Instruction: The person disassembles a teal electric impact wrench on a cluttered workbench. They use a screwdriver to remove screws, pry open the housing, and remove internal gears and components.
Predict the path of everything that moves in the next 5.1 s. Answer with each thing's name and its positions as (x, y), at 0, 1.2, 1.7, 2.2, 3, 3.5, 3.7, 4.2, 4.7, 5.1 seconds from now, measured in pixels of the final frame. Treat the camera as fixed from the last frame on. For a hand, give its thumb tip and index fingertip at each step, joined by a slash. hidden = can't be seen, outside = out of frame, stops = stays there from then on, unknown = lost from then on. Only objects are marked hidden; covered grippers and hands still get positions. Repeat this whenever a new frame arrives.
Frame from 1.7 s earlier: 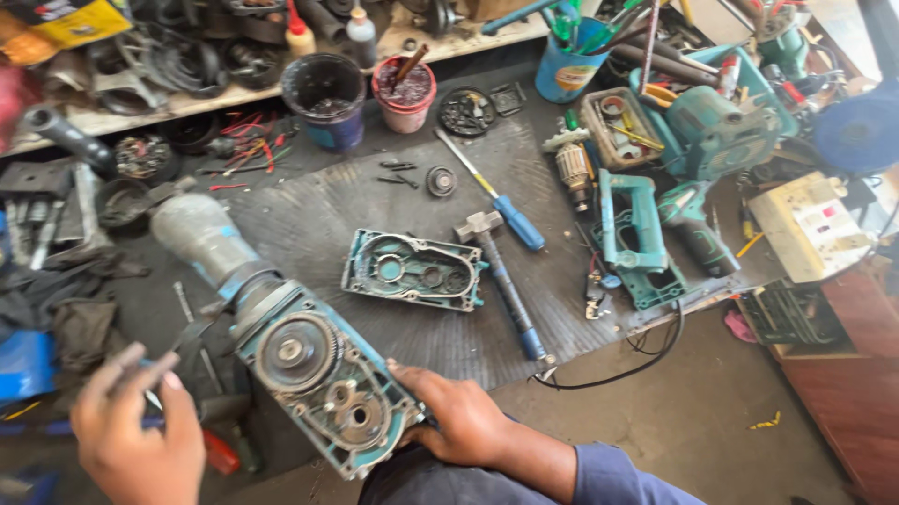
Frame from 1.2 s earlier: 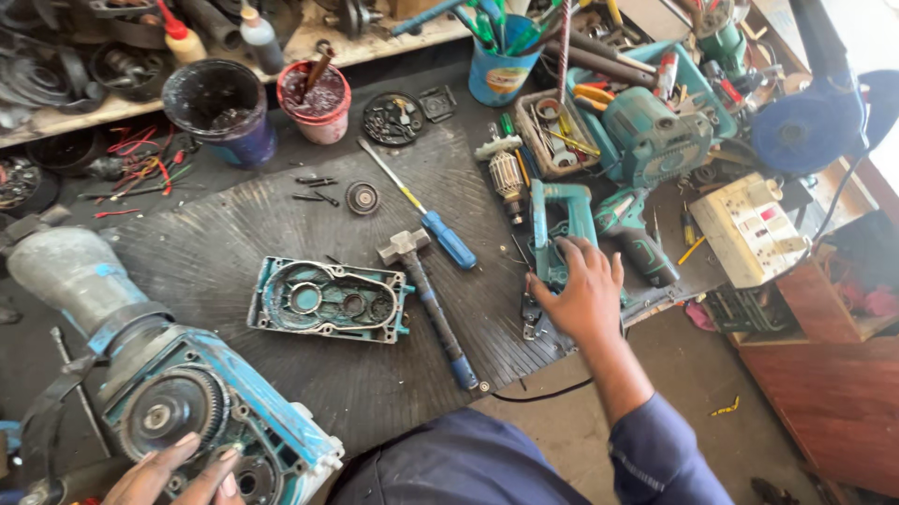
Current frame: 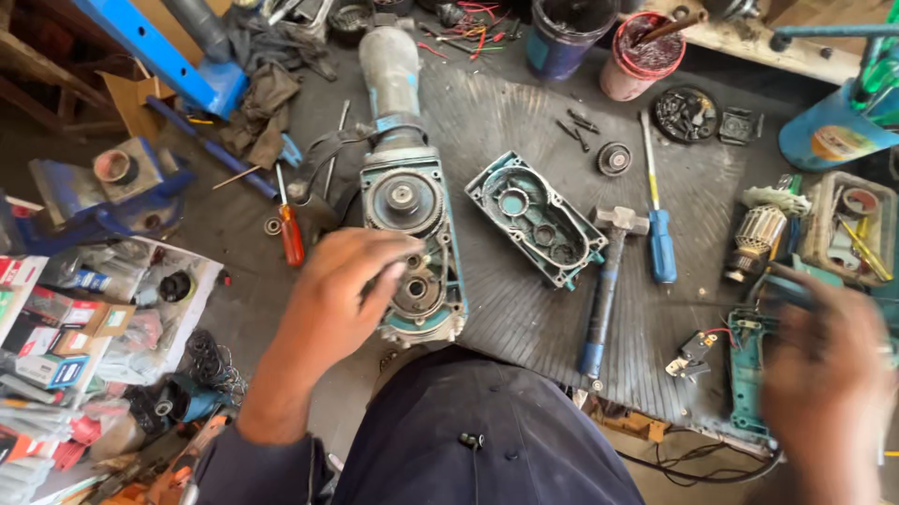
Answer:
teal and grey power tool body with exposed gears: (402, 189) (371, 160) (382, 165) (383, 159) (395, 168) stops
small blue-handled driver: (789, 290) (460, 230) (432, 201) hidden hidden hidden (426, 225) (442, 245) (436, 238) (433, 233)
left hand: (400, 268)/(415, 243) (420, 237)/(444, 225) (441, 220)/(453, 177) (431, 216)/(445, 165) (425, 215)/(439, 155) (423, 212)/(433, 162) (411, 211)/(403, 158) (433, 276)/(429, 252) (432, 278)/(428, 262) (433, 273)/(429, 254)
right hand: (782, 324)/(785, 289) (431, 237)/(444, 219) (420, 214)/(435, 236) (413, 250)/(447, 266) (406, 264)/(449, 262) (416, 272)/(420, 264) (420, 273)/(406, 228) (424, 263)/(437, 218) (417, 247)/(435, 232) (417, 242)/(433, 227)

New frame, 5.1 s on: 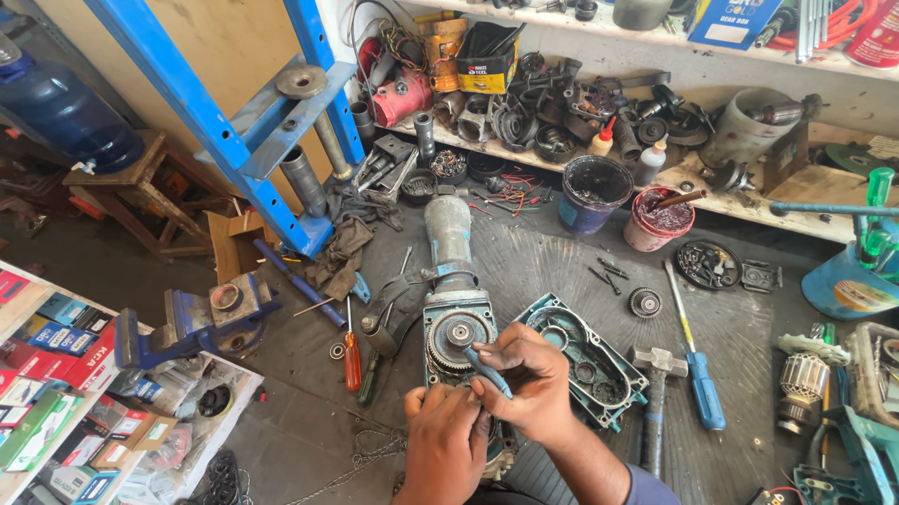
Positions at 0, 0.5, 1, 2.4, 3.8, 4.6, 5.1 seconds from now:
right hand: (475, 381)/(490, 368) (489, 395)/(490, 373) (472, 414)/(464, 364) (419, 458)/(423, 354) (424, 426)/(441, 366) (440, 450)/(437, 384) (435, 438)/(446, 406)

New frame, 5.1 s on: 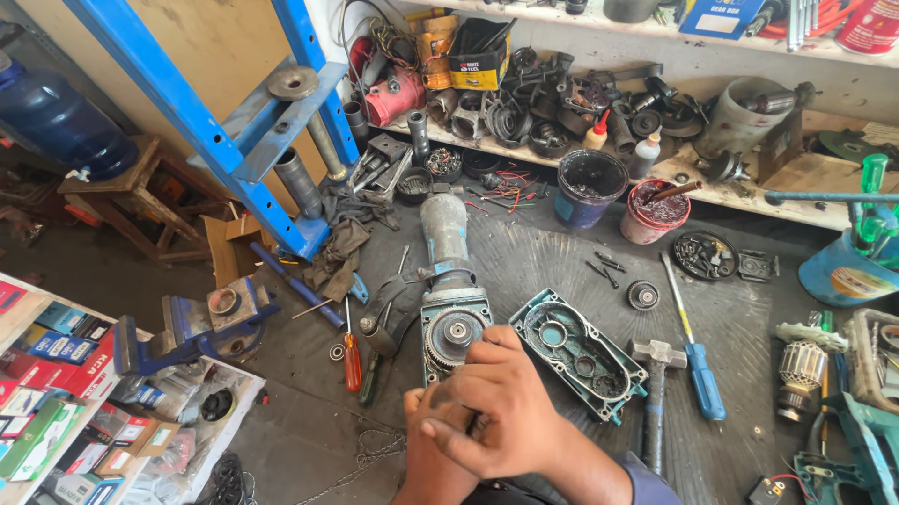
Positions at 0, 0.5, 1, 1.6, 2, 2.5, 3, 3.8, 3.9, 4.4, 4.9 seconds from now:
small blue-handled driver: hidden hidden hidden hidden hidden (517, 387) (518, 393) (508, 386) (508, 385) (499, 378) (491, 372)
left hand: (492, 419)/(482, 403) (489, 408)/(486, 391) (491, 401)/(481, 363) (475, 419)/(486, 403) (493, 416)/(495, 399) (498, 416)/(497, 408) (495, 415)/(503, 408) (465, 353)/(465, 305) (470, 351)/(470, 290) (474, 351)/(459, 288) (463, 387)/(475, 322)
right hand: (434, 436)/(444, 404) (545, 340)/(515, 390) (440, 411)/(433, 346) (522, 411)/(513, 426) (523, 406)/(494, 394) (561, 385)/(535, 363) (500, 384)/(528, 354) (535, 377)/(521, 375) (533, 379)/(517, 377) (531, 374)/(503, 370) (510, 345)/(462, 335)

